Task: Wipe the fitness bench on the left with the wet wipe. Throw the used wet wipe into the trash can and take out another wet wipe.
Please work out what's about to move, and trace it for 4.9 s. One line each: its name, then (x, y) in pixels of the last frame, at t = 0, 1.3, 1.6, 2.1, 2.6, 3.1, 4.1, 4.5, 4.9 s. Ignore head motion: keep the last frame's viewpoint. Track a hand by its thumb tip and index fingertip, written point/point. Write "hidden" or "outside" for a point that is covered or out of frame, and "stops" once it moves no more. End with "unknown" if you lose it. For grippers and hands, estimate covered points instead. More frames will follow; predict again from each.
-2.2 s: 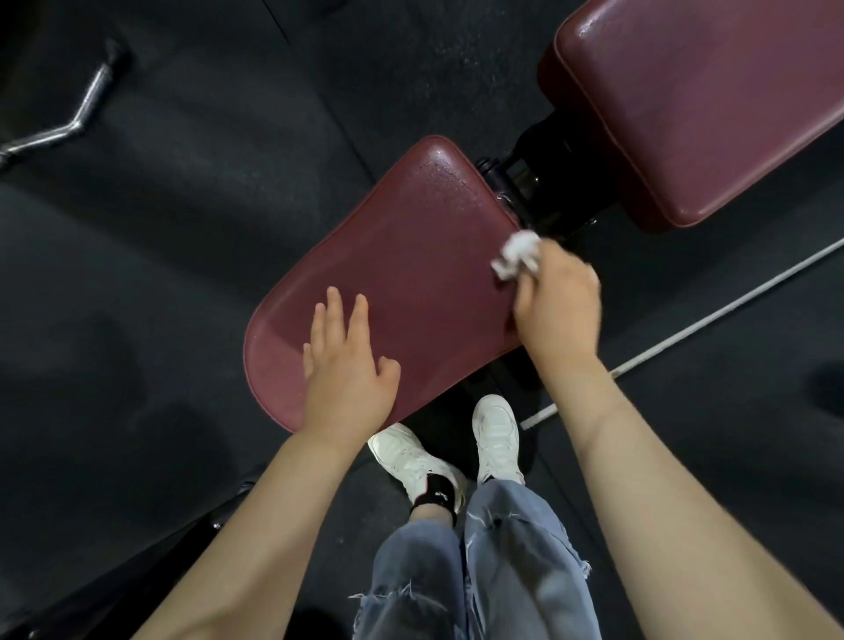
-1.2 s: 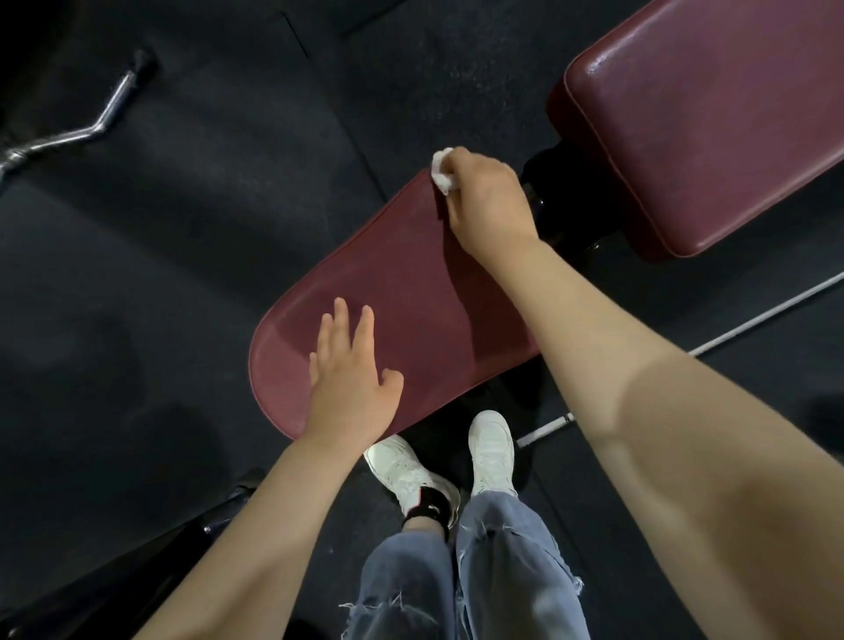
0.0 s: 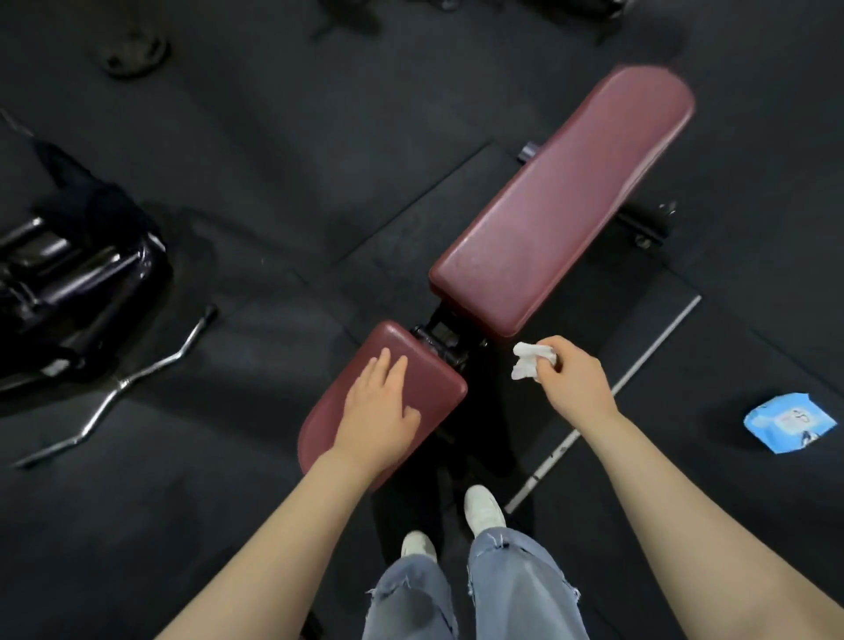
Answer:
white wet wipe: (531, 360) outside outside outside outside outside outside outside outside
blue penguin wet wipe pack: (789, 422) (789, 422) (789, 422) (789, 422) (789, 422) (794, 423) (824, 400) outside outside
left hand: (409, 402)/(398, 350) outside outside outside outside (840, 424)/(821, 410) outside outside outside
right hand: (543, 358)/(531, 356) outside outside outside outside outside outside outside outside

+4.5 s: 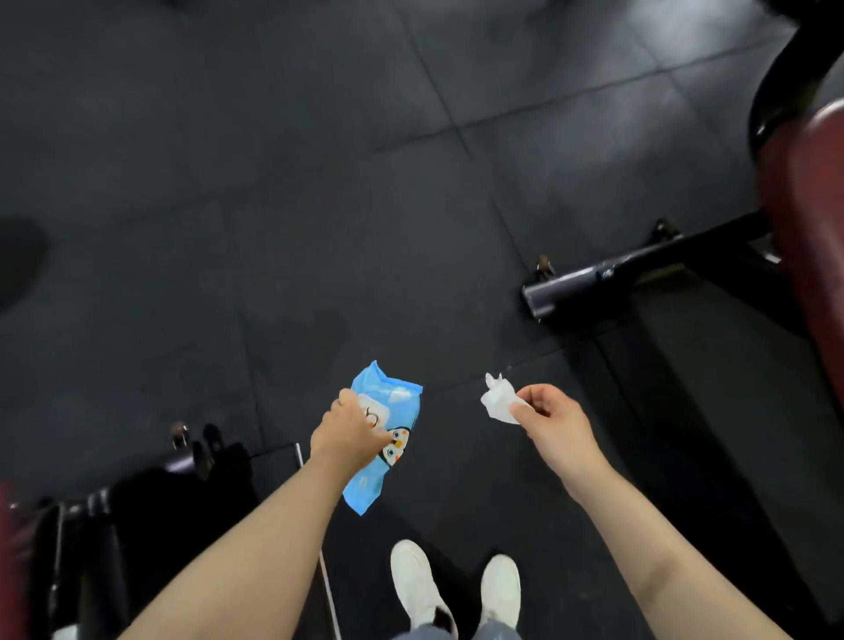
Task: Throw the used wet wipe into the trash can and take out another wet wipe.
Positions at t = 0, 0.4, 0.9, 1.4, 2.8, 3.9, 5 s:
white wet wipe: (501, 400) (565, 277) (503, 34) outside outside outside outside
blue penguin wet wipe pack: (380, 429) (308, 330) (304, 157) outside outside outside outside
left hand: (385, 429)/(356, 411) (299, 323)/(255, 287) (287, 98)/(263, 59) outside outside outside outside
right hand: (518, 408)/(513, 407) (581, 286)/(579, 288) (520, 42)/(514, 45) outside outside outside outside

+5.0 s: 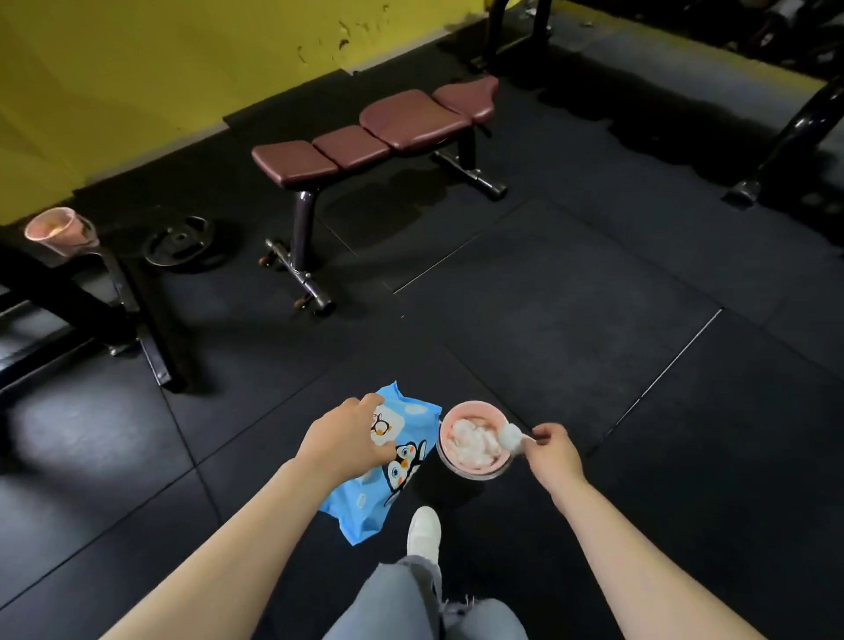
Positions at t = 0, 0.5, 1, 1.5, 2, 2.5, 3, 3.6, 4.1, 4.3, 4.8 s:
blue penguin wet wipe pack: (382, 459) (449, 367) (685, 417) outside outside outside outside outside outside outside outside
left hand: (395, 436)/(382, 389) (463, 353)/(461, 316) (711, 401)/(718, 346) outside outside outside outside outside outside outside outside
right hand: (526, 441)/(534, 432) (540, 391)/(556, 391) (752, 401)/(726, 402) outside outside outside outside outside outside outside outside

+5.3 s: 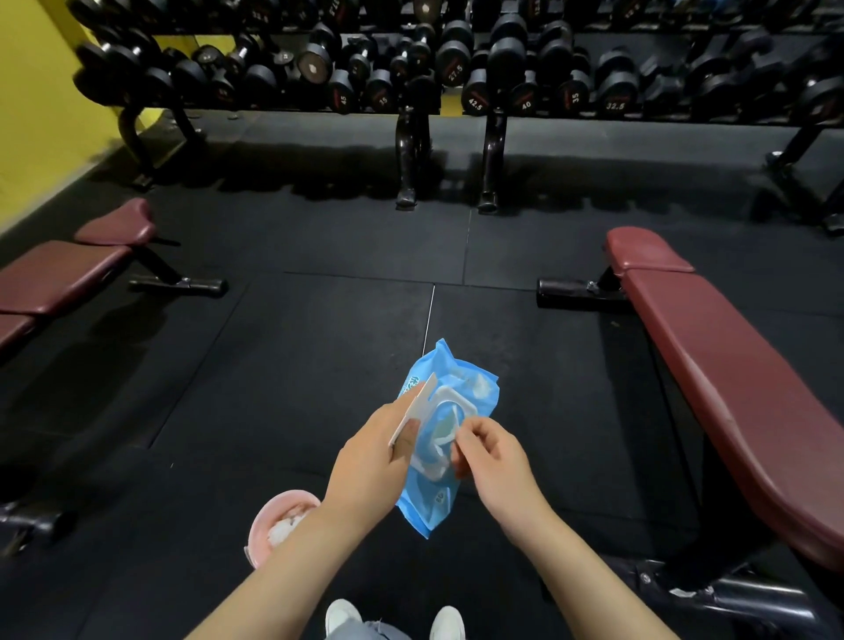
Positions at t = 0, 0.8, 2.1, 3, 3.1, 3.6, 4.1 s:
blue penguin wet wipe pack: (440, 434) (399, 461) (440, 444) (446, 450) (444, 447) (449, 451) (490, 495)
white wet wipe: hidden (460, 419) (479, 490) (486, 502) (486, 497) (516, 452) (541, 414)
left hand: (411, 417)/(422, 398) (375, 434)/(390, 441) (401, 420)/(420, 424) (431, 441)/(442, 412) (428, 441)/(439, 410) (431, 447)/(440, 415) (443, 410)/(425, 379)
right hand: (458, 431)/(452, 447) (480, 397)/(478, 411) (437, 427)/(454, 429) (477, 409)/(456, 438) (463, 421)/(461, 433) (460, 433)/(476, 435) (547, 413)/(549, 399)

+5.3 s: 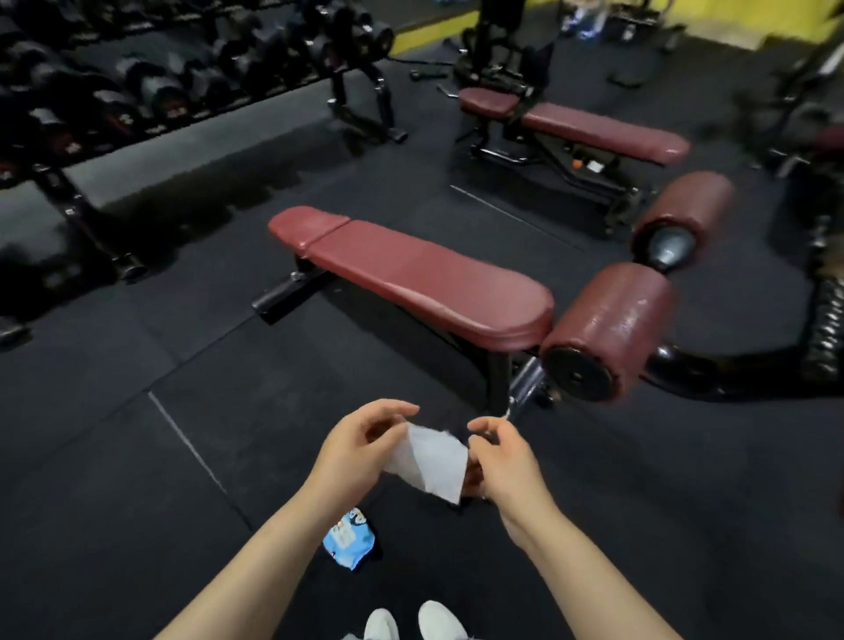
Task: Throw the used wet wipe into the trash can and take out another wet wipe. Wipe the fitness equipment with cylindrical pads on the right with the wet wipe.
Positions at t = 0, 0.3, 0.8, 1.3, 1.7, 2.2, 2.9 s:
white wet wipe: (430, 461) (509, 479) (734, 551) outside outside outside outside
left hand: (403, 424)/(420, 412) (490, 448)/(508, 436) (712, 507)/(690, 509) outside (841, 510)/outside outside outside
right hand: (474, 444)/(464, 428) (526, 498)/(530, 458) (775, 572)/(774, 581) outside/(836, 586) outside outside outside

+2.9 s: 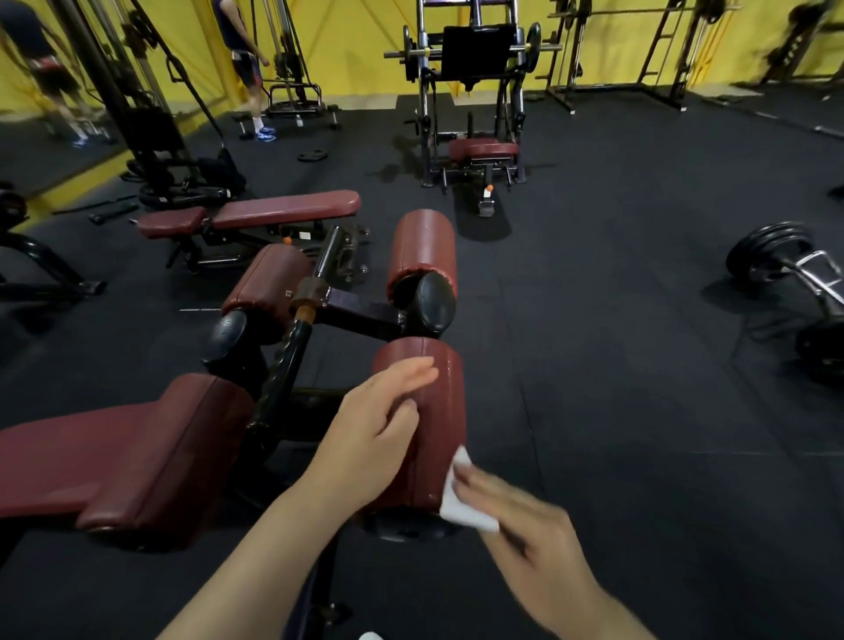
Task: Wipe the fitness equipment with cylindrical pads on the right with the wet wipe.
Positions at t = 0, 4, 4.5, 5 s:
white wet wipe: (464, 495) (397, 486) (412, 392) (412, 512)
left hand: (407, 400)/(439, 365) (347, 446)/(380, 427) unknown
right hand: (473, 511)/(457, 473) (439, 487)/(391, 476) (439, 405)/(408, 386) (441, 525)/(406, 505)

